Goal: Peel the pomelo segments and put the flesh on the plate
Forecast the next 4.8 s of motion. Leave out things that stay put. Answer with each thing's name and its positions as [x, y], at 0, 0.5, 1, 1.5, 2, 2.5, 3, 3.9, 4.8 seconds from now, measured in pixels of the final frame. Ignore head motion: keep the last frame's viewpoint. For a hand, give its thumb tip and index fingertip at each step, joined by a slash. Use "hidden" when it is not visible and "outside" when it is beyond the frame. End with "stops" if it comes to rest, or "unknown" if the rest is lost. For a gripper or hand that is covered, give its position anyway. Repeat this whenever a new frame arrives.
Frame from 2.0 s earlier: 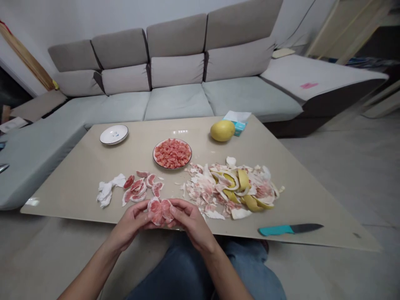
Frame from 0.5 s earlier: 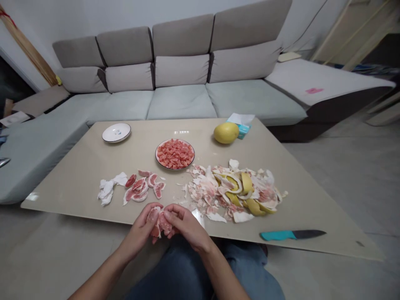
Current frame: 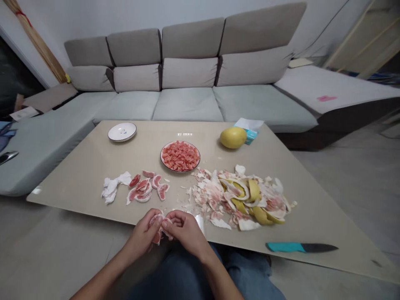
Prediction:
pink pomelo segment: [157, 229] [153, 212] [156, 199] stops
pink pomelo segment: [168, 227] [190, 206] [185, 208] [171, 227] [160, 234] [152, 251] [155, 252] [159, 255] [159, 255]
left hand: [163, 216]/[163, 222] [155, 202]/[156, 207] [159, 199]/[160, 191] [172, 221]/[173, 216] [161, 228]/[165, 221] [158, 253]/[160, 244] [157, 249]/[159, 239] [163, 246]/[164, 239] [167, 246]/[173, 240]
right hand: [161, 222]/[165, 224] [189, 199]/[188, 202] [185, 203]/[180, 200] [168, 230]/[167, 209] [169, 237]/[163, 231] [167, 253]/[157, 249] [164, 249]/[160, 249] [165, 248]/[163, 252] [161, 254]/[163, 261]

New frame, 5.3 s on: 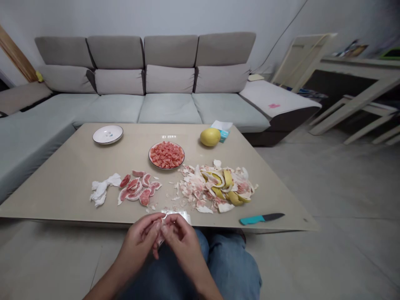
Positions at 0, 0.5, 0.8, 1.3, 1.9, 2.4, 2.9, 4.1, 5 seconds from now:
pink pomelo segment: [160, 231] [163, 228] [164, 225] [165, 217] [174, 204] [179, 195] [178, 197] [170, 210] [157, 196]
left hand: [164, 223]/[166, 216] [164, 220]/[167, 223] [161, 212]/[166, 214] [166, 212]/[167, 208] [177, 199]/[177, 196] [183, 193]/[180, 192] [185, 201]/[182, 195] [167, 209]/[174, 206] [160, 196]/[160, 197]
right hand: [164, 224]/[164, 227] [169, 221]/[167, 230] [173, 221]/[168, 227] [170, 214]/[169, 218] [179, 224]/[173, 224] [172, 236]/[163, 236] [196, 203]/[192, 199] [178, 211]/[171, 205] [170, 194]/[168, 200]

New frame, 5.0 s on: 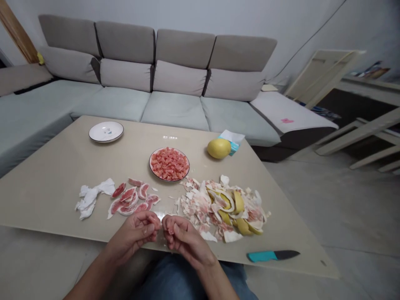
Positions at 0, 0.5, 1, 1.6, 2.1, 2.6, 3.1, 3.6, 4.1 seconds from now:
pink pomelo segment: [154, 225] [151, 216] [158, 222] [167, 235] [166, 240] [164, 239] [162, 234] [159, 231] [156, 230]
left hand: [159, 227]/[158, 226] [156, 217]/[156, 217] [163, 226]/[158, 221] [171, 240]/[167, 233] [166, 236]/[166, 235] [164, 235]/[164, 236] [161, 232]/[160, 232] [158, 231]/[157, 231] [154, 227]/[159, 223]
right hand: [173, 227]/[168, 233] [176, 167]/[176, 167] [164, 219]/[162, 212] [168, 240]/[167, 237] [175, 238]/[171, 236] [171, 234]/[166, 233] [172, 230]/[166, 229] [173, 231]/[168, 222] [178, 233]/[174, 219]

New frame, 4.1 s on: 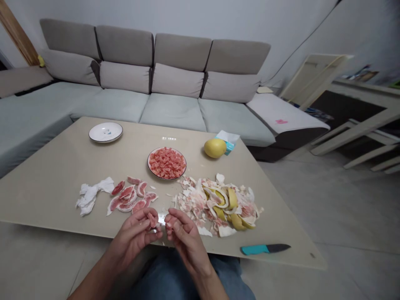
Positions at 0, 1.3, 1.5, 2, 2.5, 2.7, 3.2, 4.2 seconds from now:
pink pomelo segment: [153, 222] [159, 230] [160, 231] [152, 224] [157, 228] [158, 228] [158, 220] [159, 208]
left hand: [152, 219]/[156, 215] [157, 227]/[162, 235] [157, 230]/[162, 237] [157, 223]/[157, 233] [159, 220]/[159, 228] [159, 222]/[159, 230] [158, 215]/[159, 221] [160, 196]/[165, 200]
right hand: [173, 223]/[170, 211] [169, 230]/[165, 228] [170, 236]/[164, 228] [173, 227]/[167, 221] [162, 232]/[160, 224] [162, 228]/[160, 230] [176, 227]/[177, 232] [170, 153]/[167, 153]

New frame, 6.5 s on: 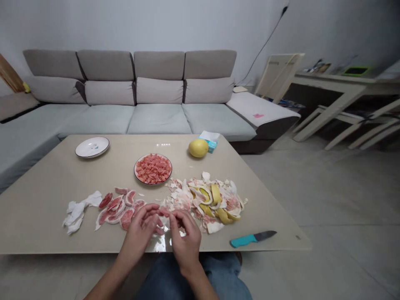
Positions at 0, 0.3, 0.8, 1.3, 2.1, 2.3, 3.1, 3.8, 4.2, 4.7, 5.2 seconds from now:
pink pomelo segment: [163, 212] [159, 215] [159, 219] [158, 225] [159, 222] [159, 228] [160, 227] [159, 225] [158, 228] [159, 230] [158, 232]
left hand: [160, 215]/[159, 207] [162, 218]/[159, 207] [162, 222]/[161, 214] [159, 222]/[160, 216] [161, 223]/[161, 217] [161, 223]/[161, 219] [161, 222]/[162, 220] [163, 225]/[162, 219] [167, 229]/[164, 226] [164, 233]/[161, 228] [162, 226]/[162, 228]
right hand: [173, 215]/[169, 218] [167, 223]/[161, 219] [166, 225]/[161, 225] [162, 221]/[161, 226] [166, 226]/[159, 226] [166, 228]/[160, 231] [169, 225]/[164, 227] [166, 223]/[162, 224] [166, 230]/[163, 233] stops

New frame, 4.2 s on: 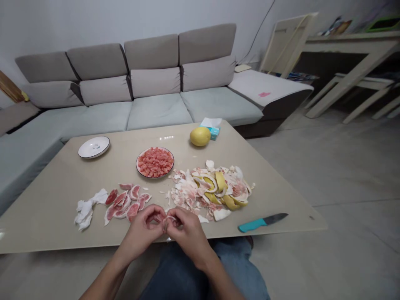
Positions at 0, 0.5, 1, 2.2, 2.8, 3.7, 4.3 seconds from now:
pink pomelo segment: [161, 220] [162, 222] [161, 224] [159, 219] [156, 213] [160, 214] [165, 219]
left hand: [170, 221]/[167, 218] [166, 224]/[164, 220] [165, 218]/[165, 220] [160, 214]/[162, 214] [156, 209]/[159, 207] [163, 216]/[162, 208] [163, 217]/[161, 214]
right hand: [170, 221]/[166, 224] [167, 221]/[164, 223] [166, 221]/[164, 225] [166, 217]/[163, 221] [185, 205]/[178, 194] [165, 215]/[160, 212] [166, 212]/[165, 213]

